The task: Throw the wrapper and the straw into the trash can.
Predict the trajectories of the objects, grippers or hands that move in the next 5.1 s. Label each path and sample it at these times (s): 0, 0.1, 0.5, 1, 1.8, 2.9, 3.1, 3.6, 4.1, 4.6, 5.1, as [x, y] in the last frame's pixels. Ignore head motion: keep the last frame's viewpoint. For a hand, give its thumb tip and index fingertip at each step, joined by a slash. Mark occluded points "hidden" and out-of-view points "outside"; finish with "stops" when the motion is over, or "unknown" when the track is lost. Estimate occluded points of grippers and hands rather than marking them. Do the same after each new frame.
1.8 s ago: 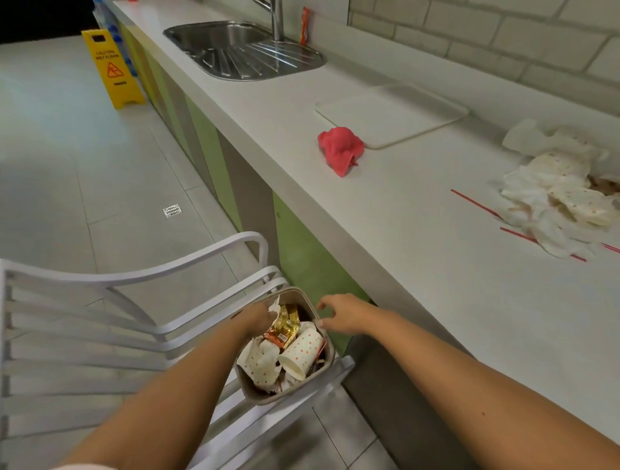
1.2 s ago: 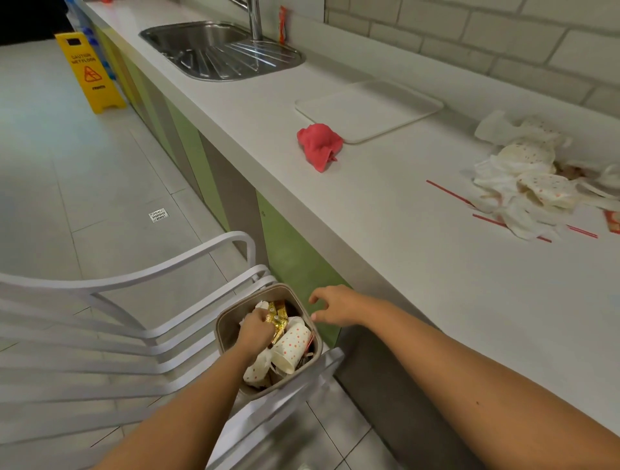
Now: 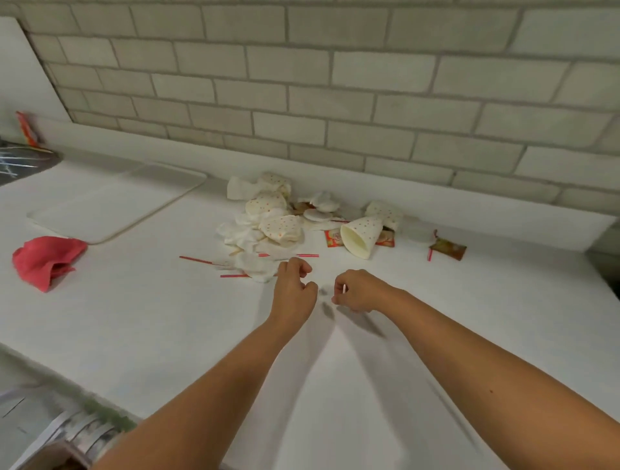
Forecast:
gold-brown wrapper: [449, 248] [449, 248] [446, 243] [447, 238] [460, 240] [468, 247] [459, 257] [454, 254] [428, 270] [286, 287] [43, 455]
red straw: [432, 246] [432, 246] [432, 246] [432, 246] [432, 246] [411, 251] [436, 235] [437, 243] [398, 265] [254, 256] hidden
translucent plastic lid: hidden hidden hidden hidden hidden [404, 219] [396, 219] [372, 220] [310, 231] [190, 290] outside
left hand: [308, 284]/[310, 269] [329, 280]/[332, 267] [393, 267]/[397, 258] [436, 254]/[421, 230] [434, 252]/[420, 254] [409, 208]/[401, 197] [402, 208]/[394, 200] [375, 206]/[365, 199] [318, 218]/[313, 217] [179, 270]/[187, 278] outside
right hand: [331, 298]/[337, 300] [356, 288]/[360, 289] [446, 252]/[446, 240] [444, 245]/[445, 238] [452, 240]/[466, 243] [434, 263]/[434, 266] [447, 242]/[450, 249] [449, 251]/[457, 250] [414, 267]/[422, 262] [266, 264]/[273, 276] [28, 428]/[24, 435]

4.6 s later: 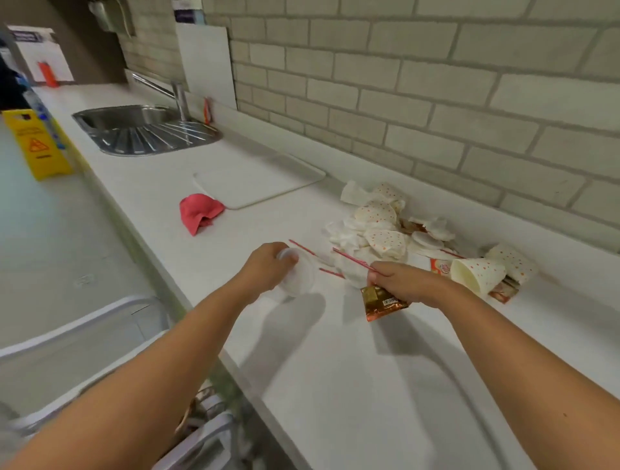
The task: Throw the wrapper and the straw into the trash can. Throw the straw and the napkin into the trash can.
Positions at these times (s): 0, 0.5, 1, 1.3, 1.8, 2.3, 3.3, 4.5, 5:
gold-brown wrapper: [382, 301] [163, 356] [123, 396] stops
translucent plastic lid: [296, 272] [105, 361] [67, 406] hidden hidden hidden hidden hidden hidden
pair of red straws: [316, 260] [316, 260] [316, 260] [316, 260] [316, 260] [316, 260] [327, 275] [341, 291] [330, 284]
white napkin with red straw: [352, 270] [352, 270] [352, 270] [352, 270] [352, 270] [352, 270] [359, 259] [381, 264] [362, 264]
left hand: [293, 252]/[297, 261] [97, 347]/[98, 346] [46, 403]/[52, 401] [83, 390]/[77, 387] [111, 322]/[117, 320] [227, 275]/[234, 272] [296, 247]/[309, 237] [330, 290]/[326, 292] [311, 284]/[309, 287]
right hand: [368, 272]/[371, 286] [161, 332]/[156, 335] [152, 375]/[158, 378] [160, 375]/[152, 380] [145, 353]/[152, 361] [259, 304]/[265, 310] [370, 253]/[367, 260] [378, 279]/[383, 257] [373, 289]/[378, 283]

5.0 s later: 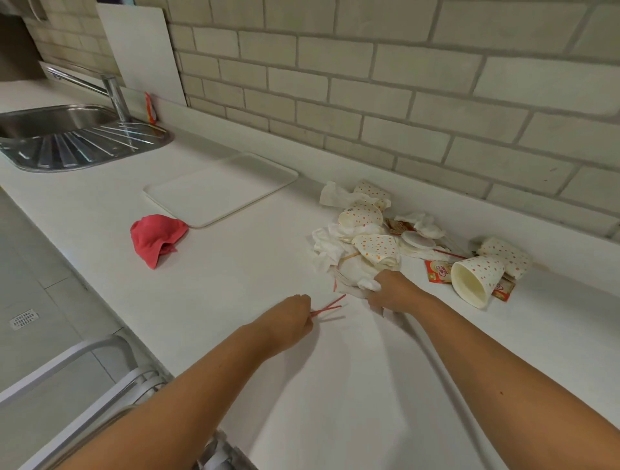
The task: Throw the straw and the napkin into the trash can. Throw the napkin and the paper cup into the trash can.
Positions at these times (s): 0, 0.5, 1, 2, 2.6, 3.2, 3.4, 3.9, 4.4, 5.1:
pair of red straws: [327, 307] [256, 283] [95, 351] hidden hidden hidden hidden hidden hidden hidden
white napkin with red straw: [360, 281] [350, 289] [179, 319] [134, 459] [125, 453] stops
crumpled white napkin: [327, 246] [327, 246] [327, 246] [327, 246] [327, 246] [327, 246] [327, 246] [331, 244] [326, 248] [196, 255]
crushed dotted paper cup: [377, 249] [377, 249] [377, 249] [377, 249] [377, 249] [377, 249] [377, 249] [381, 245] [368, 246] [231, 240]
left hand: [307, 313]/[306, 317] [236, 298]/[253, 294] [80, 368]/[97, 372] outside [75, 406]/[82, 401] [214, 289]/[220, 284] [267, 272]/[268, 266] [329, 259]/[340, 229] [320, 247]/[323, 242] [183, 257]/[186, 267]
right hand: [375, 306]/[381, 301] [349, 300]/[363, 307] [163, 335]/[164, 344] [83, 458]/[126, 445] [96, 435]/[114, 431] [254, 312]/[255, 320] [315, 288]/[315, 291] [345, 257]/[342, 258] [366, 257]/[371, 238] [233, 233]/[244, 230]

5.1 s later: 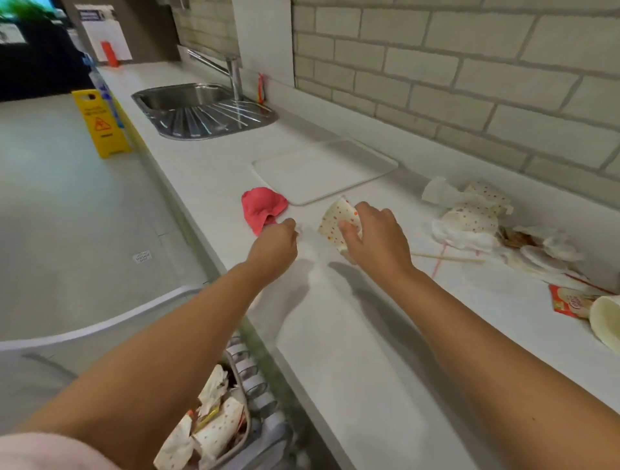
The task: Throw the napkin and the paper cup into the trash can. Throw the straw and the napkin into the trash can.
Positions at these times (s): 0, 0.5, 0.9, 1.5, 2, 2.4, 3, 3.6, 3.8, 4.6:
crumpled white napkin: [296, 231] [148, 320] [165, 402] hidden hidden hidden hidden hidden hidden hidden
crushed dotted paper cup: [339, 223] [194, 316] [211, 357] [211, 375] [216, 377] stops
wooden stirrer and pink straw: [443, 259] [443, 259] [443, 259] [443, 259] [443, 259] [443, 259] [420, 261] [434, 283] [463, 287] [520, 271]
white napkin and clear lid: [465, 237] [465, 237] [465, 237] [465, 237] [465, 237] [465, 237] [465, 237] [474, 240] [481, 240] [496, 269]
left hand: [289, 231]/[290, 241] [140, 321]/[142, 318] [156, 385]/[136, 374] [164, 353]/[156, 336] [197, 291]/[203, 286] [292, 261]/[299, 258] [374, 252]/[382, 251] [447, 234]/[451, 227] [459, 238]/[465, 226] [511, 299]/[467, 259]
right hand: [345, 216]/[354, 214] [188, 310]/[191, 291] [206, 363]/[207, 347] [212, 388]/[217, 376] [215, 329]/[226, 336] [340, 283]/[342, 281] [438, 267]/[437, 257] [453, 293]/[441, 288] [487, 303]/[479, 300] [522, 283]/[519, 300]

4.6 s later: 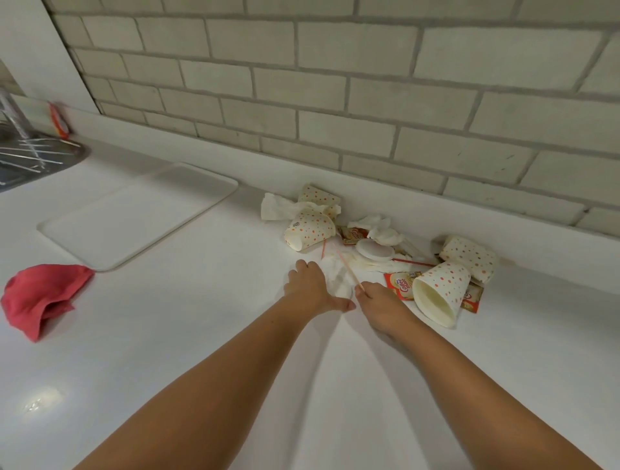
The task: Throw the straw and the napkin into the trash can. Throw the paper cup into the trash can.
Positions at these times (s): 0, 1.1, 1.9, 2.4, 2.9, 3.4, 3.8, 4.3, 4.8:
wooden stirrer and pink straw: [353, 274] [9, 402] outside outside outside hidden hidden hidden hidden
white napkin and clear lid: [336, 276] outside outside outside outside stops
dotted paper cup: [441, 292] [441, 292] [441, 292] [441, 292] [441, 292] [441, 292] [441, 292] [423, 289] [495, 289]
left hand: [354, 303]/[313, 272] outside outside outside outside [164, 349]/[162, 333] [309, 314]/[303, 297] [379, 282]/[373, 264] [452, 264]/[462, 235]
right hand: [358, 285]/[359, 304] [37, 419]/[23, 429] outside outside outside [185, 402]/[188, 406] [360, 305]/[358, 283] [439, 294]/[430, 259] [539, 274]/[524, 252]

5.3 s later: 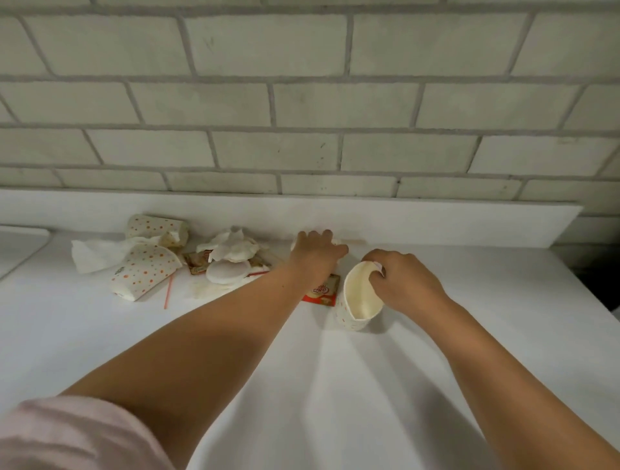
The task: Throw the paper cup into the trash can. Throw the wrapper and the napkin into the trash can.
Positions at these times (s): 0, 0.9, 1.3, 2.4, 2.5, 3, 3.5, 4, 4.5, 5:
dotted paper cup: [358, 297] [332, 291] [233, 312] hidden hidden outside outside outside hidden hidden
crushed dotted paper cup: [334, 244] [318, 247] [214, 269] hidden hidden outside outside hidden hidden hidden
left hand: [330, 254]/[339, 244] [307, 244]/[294, 252] [218, 289]/[209, 277] unknown
right hand: [377, 269]/[361, 258] [305, 316]/[336, 253] [209, 348]/[238, 267] unknown

